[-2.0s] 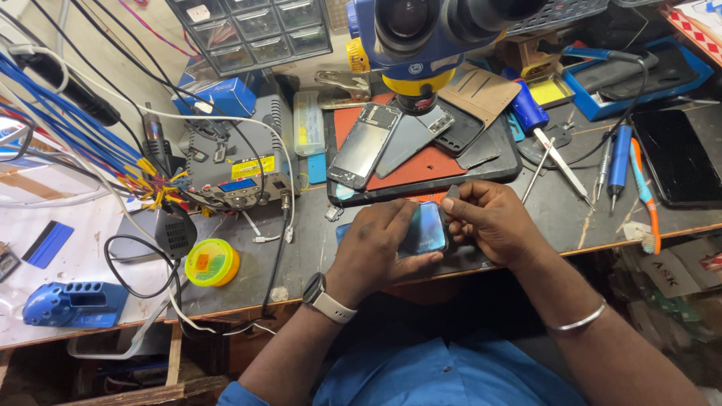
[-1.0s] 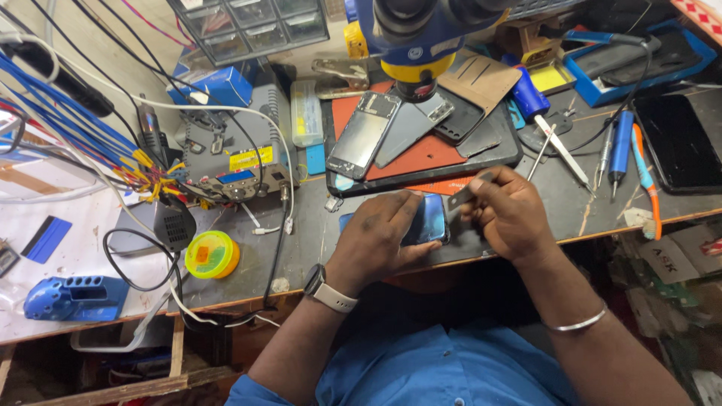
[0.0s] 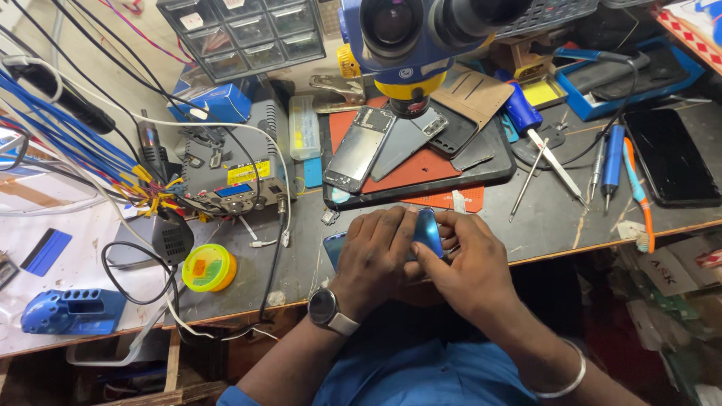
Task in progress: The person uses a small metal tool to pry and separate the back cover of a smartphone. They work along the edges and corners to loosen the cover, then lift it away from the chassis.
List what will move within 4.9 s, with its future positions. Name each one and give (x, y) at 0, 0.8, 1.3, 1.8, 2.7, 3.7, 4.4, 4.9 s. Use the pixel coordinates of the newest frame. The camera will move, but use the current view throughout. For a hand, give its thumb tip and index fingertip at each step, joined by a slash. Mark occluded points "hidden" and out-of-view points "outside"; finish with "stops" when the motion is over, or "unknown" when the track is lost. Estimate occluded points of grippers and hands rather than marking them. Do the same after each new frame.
left hand: (429, 258)/(413, 209) (405, 239)/(412, 215) (428, 252)/(418, 214) (427, 256)/(421, 216) (410, 268)/(408, 207) (407, 268)/(364, 195) (402, 258)/(368, 191) (404, 265)/(366, 194)
right hand: (419, 248)/(437, 217) (426, 232)/(436, 233) (427, 240)/(437, 229) (433, 230)/(441, 232) (429, 230)/(436, 221) (399, 263)/(401, 229) (393, 241)/(386, 223) (385, 244)/(381, 219)

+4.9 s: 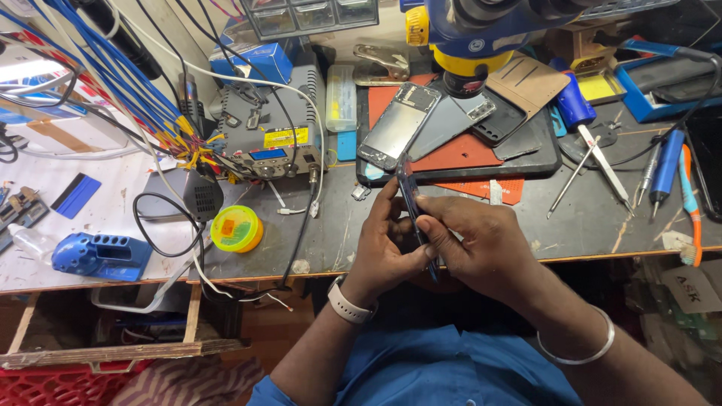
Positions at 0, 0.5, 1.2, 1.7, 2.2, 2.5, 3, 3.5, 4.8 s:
blue smartphone: (417, 218) (390, 199) (383, 197) (381, 196) (377, 195) (376, 194) (375, 192) (376, 193) (367, 211)
small flat metal pry tool: (495, 193) (495, 193) (499, 191) (480, 206) (442, 231) (440, 233) (446, 229) (435, 226) (426, 230)
left hand: (434, 250)/(401, 174) (380, 213)/(393, 184) (370, 197)/(392, 182) (367, 202)/(385, 178) (363, 197)/(380, 178) (364, 196)/(382, 177) (364, 194)/(381, 176) (363, 196)/(381, 176) (342, 191)/(386, 190)
right hand: (421, 226)/(419, 201) (429, 265)/(434, 208) (479, 205)/(489, 181) (492, 212)/(502, 203) (454, 249)/(468, 223) (441, 285)/(433, 251) (479, 242)/(479, 229) (466, 229)/(461, 220) (434, 225)/(433, 229)

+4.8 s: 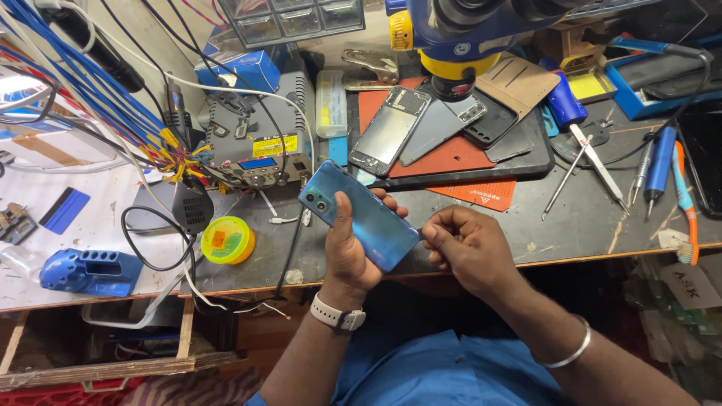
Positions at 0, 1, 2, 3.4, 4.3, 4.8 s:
blue smartphone: (360, 217) (369, 215) (381, 218) (408, 221) (409, 217) (404, 216)
small flat metal pry tool: (421, 233) (427, 239) (426, 238) (434, 252) (439, 248) (434, 241)
left hand: (334, 197)/(379, 195) (324, 197)/(387, 194) (350, 195)/(404, 208) (396, 194)/(391, 161) (394, 197)/(389, 161) (389, 196)/(385, 162)
right hand: (428, 229)/(427, 232) (430, 240)/(430, 248) (434, 238)/(437, 241) (438, 262)/(444, 263) (446, 254)/(453, 256) (441, 248)/(446, 249)

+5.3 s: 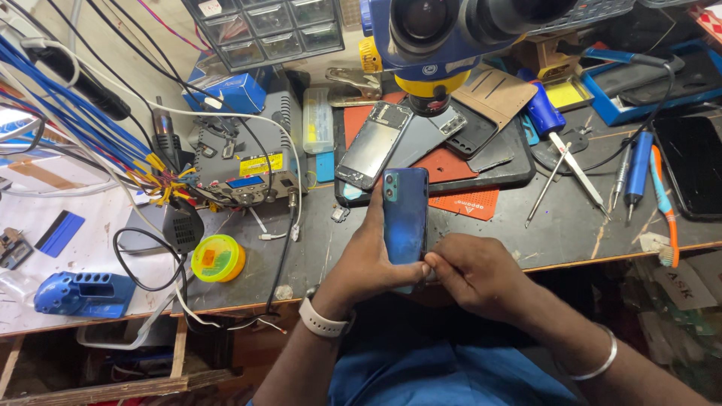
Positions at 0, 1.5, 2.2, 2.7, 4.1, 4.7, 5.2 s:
blue smartphone: (405, 227) (419, 230) (421, 233) (411, 247) (409, 249) (400, 235) (395, 229)
small flat metal pry tool: hidden (447, 232) (451, 228) (437, 238) (437, 243) (432, 236) (436, 223)
left hand: (428, 270)/(374, 177) (433, 271)/(389, 196) (436, 273)/(391, 203) (443, 258)/(405, 216) (424, 269)/(389, 216) (413, 257)/(386, 206) (408, 250)/(380, 199)
right hand: (431, 259)/(437, 262) (453, 237)/(457, 239) (463, 230)/(453, 248) (447, 242)/(442, 259) (442, 254)/(437, 247) (436, 244)/(428, 253) (449, 229)/(441, 240)

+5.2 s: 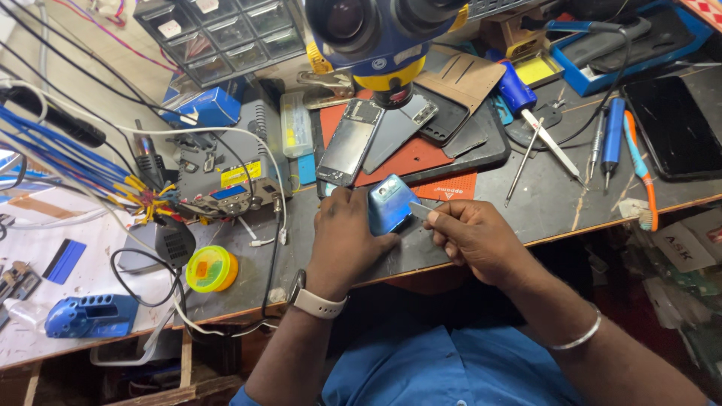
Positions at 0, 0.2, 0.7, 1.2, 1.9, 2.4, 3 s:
blue smartphone: (381, 221) (382, 224) (387, 234) (390, 237) (394, 243) (396, 243) (400, 226)
small flat metal pry tool: (420, 211) (423, 209) (428, 206) (430, 205) (424, 249) (431, 245) (431, 234)
left hand: (396, 240)/(363, 194) (395, 243)/(364, 196) (409, 251)/(375, 207) (399, 273)/(369, 224) (404, 270)/(372, 237) (404, 278)/(370, 231) (420, 247)/(383, 192)
right hand: (432, 216)/(427, 227) (435, 216)/(429, 227) (441, 215)/(433, 222) (443, 214)/(436, 223) (436, 254)/(439, 273) (439, 245)/(440, 263) (438, 235)/(432, 242)

